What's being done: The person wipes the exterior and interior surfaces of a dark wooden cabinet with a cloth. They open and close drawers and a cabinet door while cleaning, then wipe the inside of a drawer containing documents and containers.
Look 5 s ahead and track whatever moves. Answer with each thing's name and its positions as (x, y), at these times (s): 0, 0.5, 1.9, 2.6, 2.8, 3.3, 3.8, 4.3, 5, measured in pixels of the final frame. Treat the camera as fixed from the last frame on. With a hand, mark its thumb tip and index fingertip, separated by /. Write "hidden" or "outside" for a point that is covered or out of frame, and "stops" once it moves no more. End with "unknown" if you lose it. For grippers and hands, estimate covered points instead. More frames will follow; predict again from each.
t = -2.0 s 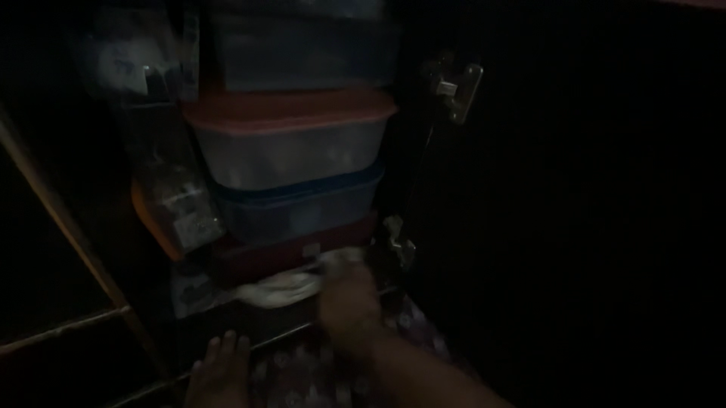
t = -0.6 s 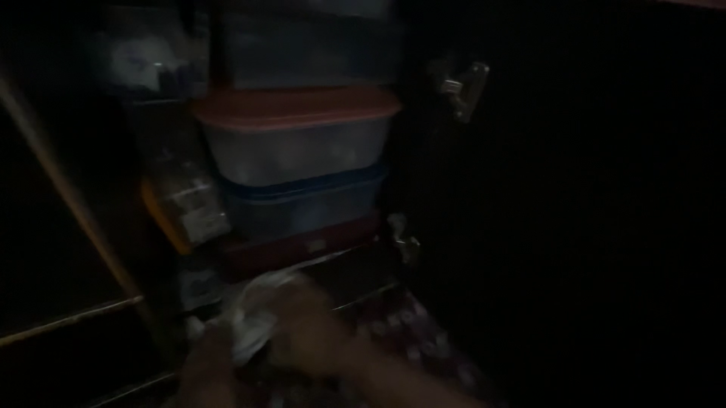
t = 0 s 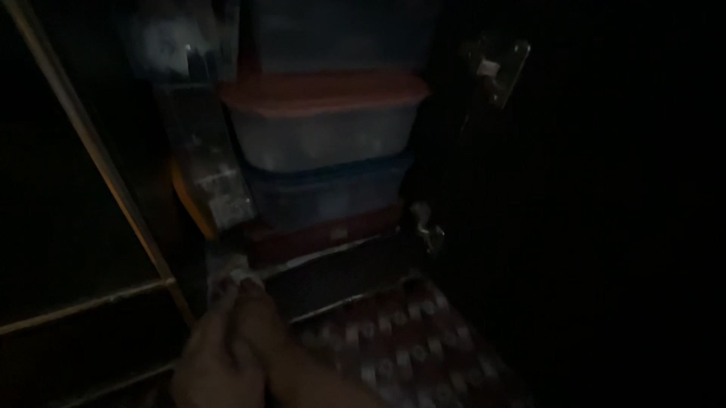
white checked cloth: (240, 280) (319, 280) (119, 204) (89, 157) (87, 172) (36, 107) (137, 261) (104, 159) (172, 274)
left hand: (242, 339)/(229, 296) (260, 349)/(247, 301) (53, 239)/(1, 173) (119, 235)/(121, 226) (94, 209)/(118, 209) (115, 221)/(111, 233) (86, 209)/(104, 202) (115, 221)/(119, 192) (83, 217)/(110, 213)
right hand: (233, 353)/(234, 323) (332, 261)/(322, 245) (156, 209)/(146, 158) (118, 107)/(112, 74) (111, 121)/(121, 101) (64, 19)/outside (158, 214)/(162, 195) (126, 121)/(134, 106) (198, 202)/(186, 216)

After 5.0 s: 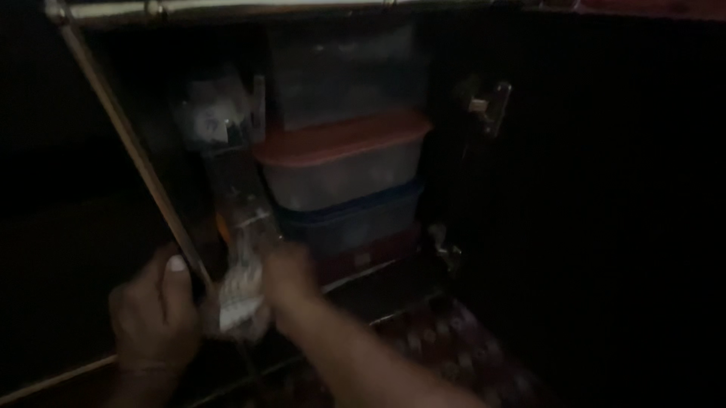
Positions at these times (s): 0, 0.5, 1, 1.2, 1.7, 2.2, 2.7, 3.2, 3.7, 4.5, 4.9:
white checked cloth: (240, 292) (253, 344) (287, 303) (341, 285) (315, 297) (413, 260) (351, 290) (390, 293) (319, 301) outside hidden
dark cabinet door with brass knob: (607, 210) (607, 210) (607, 210) (607, 210) (607, 210) (607, 210) (607, 210) (607, 210) (607, 210) outside outside
left hand: (177, 252)/(192, 247) (187, 245)/(198, 274) (181, 244)/(189, 268) (184, 249)/(188, 270) (191, 267)/(194, 280) (225, 325)/(188, 283) (320, 375)/(303, 321) (339, 389)/(304, 328) (305, 364)/(286, 319) outside unknown
right hand: (256, 231)/(246, 243) (268, 279)/(264, 277) (293, 364)/(268, 333) (347, 326)/(327, 307) (319, 350)/(296, 322) (409, 315)/(401, 266) (370, 342)/(347, 299) (401, 348)/(375, 298) (327, 354)/(308, 319) outside unknown

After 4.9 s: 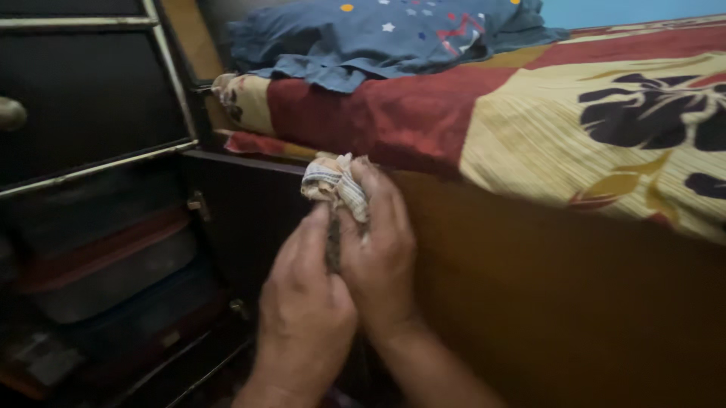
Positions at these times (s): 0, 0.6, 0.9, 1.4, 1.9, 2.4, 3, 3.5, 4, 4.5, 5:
white checked cloth: (335, 186) (354, 234) (290, 243) (186, 241) (126, 240) (146, 216) (144, 200) (159, 199) outside outside outside
dark cabinet door with brass knob: (252, 244) (258, 222) (213, 260) (158, 316) (137, 307) (134, 287) (132, 276) (130, 281) (140, 287) (86, 290) (94, 293)
left hand: (326, 266)/(323, 203) (323, 217)/(314, 154) (249, 188)/(272, 173) (151, 281)/(127, 224) (121, 286)/(90, 252) (92, 287)/(62, 260) (92, 301)/(9, 253) (89, 302)/(24, 266) outside outside outside/(14, 258)
right hand: (342, 197)/(362, 158) (342, 241)/(359, 222) (269, 236)/(296, 212) (186, 213)/(192, 194) (72, 188)/(88, 182) (98, 163)/(104, 151) (88, 176)/(103, 166) (106, 157)/(119, 154) outside outside outside

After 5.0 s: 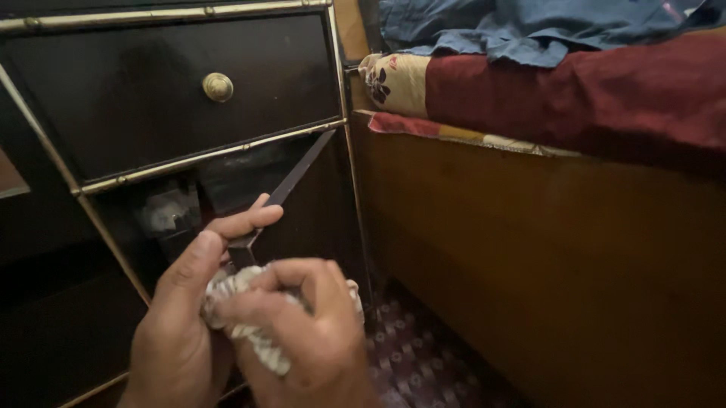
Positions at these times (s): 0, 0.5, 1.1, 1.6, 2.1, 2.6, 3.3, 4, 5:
white checked cloth: (252, 312) (371, 309) (300, 270) (297, 311) (304, 278) (317, 297) (288, 320) (279, 357) (297, 369)
dark cabinet door with brass knob: (304, 255) (306, 255) (298, 241) (299, 251) (301, 246) (294, 255) (292, 239) (300, 236) (300, 227)
left hand: (201, 233)/(269, 219) (271, 279)/(258, 243) (261, 303)/(261, 273) (272, 307)/(267, 277) (275, 312)/(263, 282) (274, 319)/(258, 285) (276, 337)/(276, 313) (251, 343)/(280, 330) (262, 352)/(284, 357)
right hand: (229, 335)/(233, 319) (336, 343)/(339, 297) (301, 277)/(298, 276) (302, 320)/(302, 289) (298, 287)/(306, 284) (326, 263)/(306, 283) (286, 334)/(283, 329) (287, 374)/(284, 368) (304, 388)/(304, 368)

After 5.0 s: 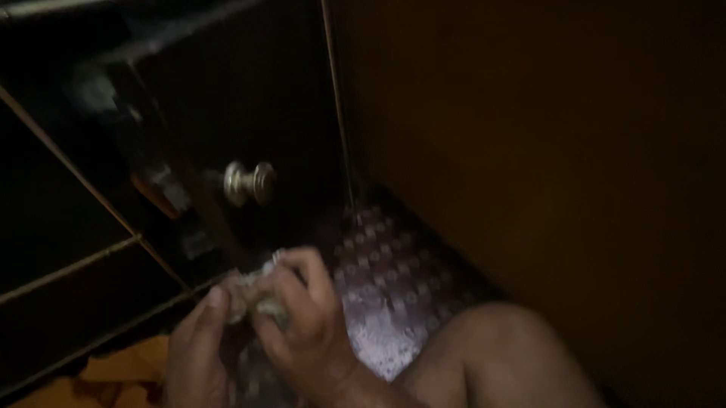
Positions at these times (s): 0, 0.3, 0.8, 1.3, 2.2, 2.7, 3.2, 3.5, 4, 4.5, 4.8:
white checked cloth: (252, 292) (258, 318) (259, 332) (310, 370) (314, 346) (233, 272) (30, 210) (43, 192) (105, 310) (104, 367) (103, 377)
dark cabinet door with brass knob: (252, 130) (243, 137) (241, 147) (243, 161) (234, 175) (231, 170) (164, 140) (190, 149) (208, 153) stops
wide dark drawer with books and boxes: (79, 308) (79, 308) (79, 308) (79, 308) (79, 308) (79, 308) (79, 308) (79, 308) (79, 308) outside outside
left hand: (209, 276)/(242, 281) (209, 291)/(252, 279) (223, 324)/(258, 320) (250, 334)/(263, 349) (244, 336)/(259, 341) (218, 297)/(178, 281) (173, 278)/(115, 238) (149, 302)/(121, 264) (62, 394)/(26, 359) outside/(36, 384) outside/(37, 394)
right hand: (261, 312)/(260, 292) (268, 325)/(269, 309) (261, 347)/(267, 330) (319, 329)/(316, 326) (320, 296)/(306, 302) (233, 273)/(250, 208) (59, 208)/(40, 163) (66, 192)/(44, 157) (118, 300)/(86, 255) (118, 351)/(92, 332) (113, 360)/(91, 343)

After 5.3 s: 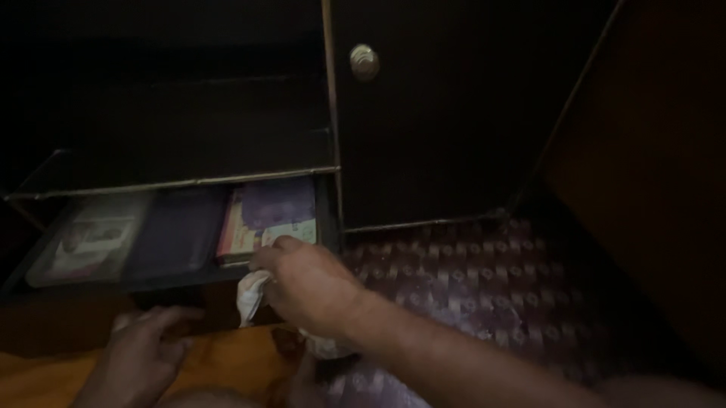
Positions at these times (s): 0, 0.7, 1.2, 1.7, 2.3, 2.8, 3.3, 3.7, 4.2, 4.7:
white checked cloth: (256, 297) (276, 331) (286, 330) (385, 276) (288, 252) (335, 243) (351, 274) (265, 286) (257, 289) (271, 281)
wide dark drawer with books and boxes: (159, 278) (141, 308) (167, 348) (184, 321) (184, 321) (203, 324) (184, 333) (161, 332) (147, 327) (159, 320)
left hand: (184, 340)/(193, 313) (173, 349)/(180, 326) (253, 331)/(255, 301) (317, 272)/(297, 254) (298, 272)/(283, 259) (303, 286)/(294, 256) (300, 271)/(288, 252) (238, 303)/(227, 280) (239, 303)/(226, 296) (270, 298)/(257, 280)
right hand: (277, 288)/(258, 263) (268, 322)/(260, 295) (291, 325)/(281, 289) (403, 192)/(377, 198) (314, 283)/(304, 257) (334, 242)/(335, 220) (348, 261)/(333, 233) (291, 336)/(285, 292) (282, 320)/(274, 279) (297, 313)/(292, 274)

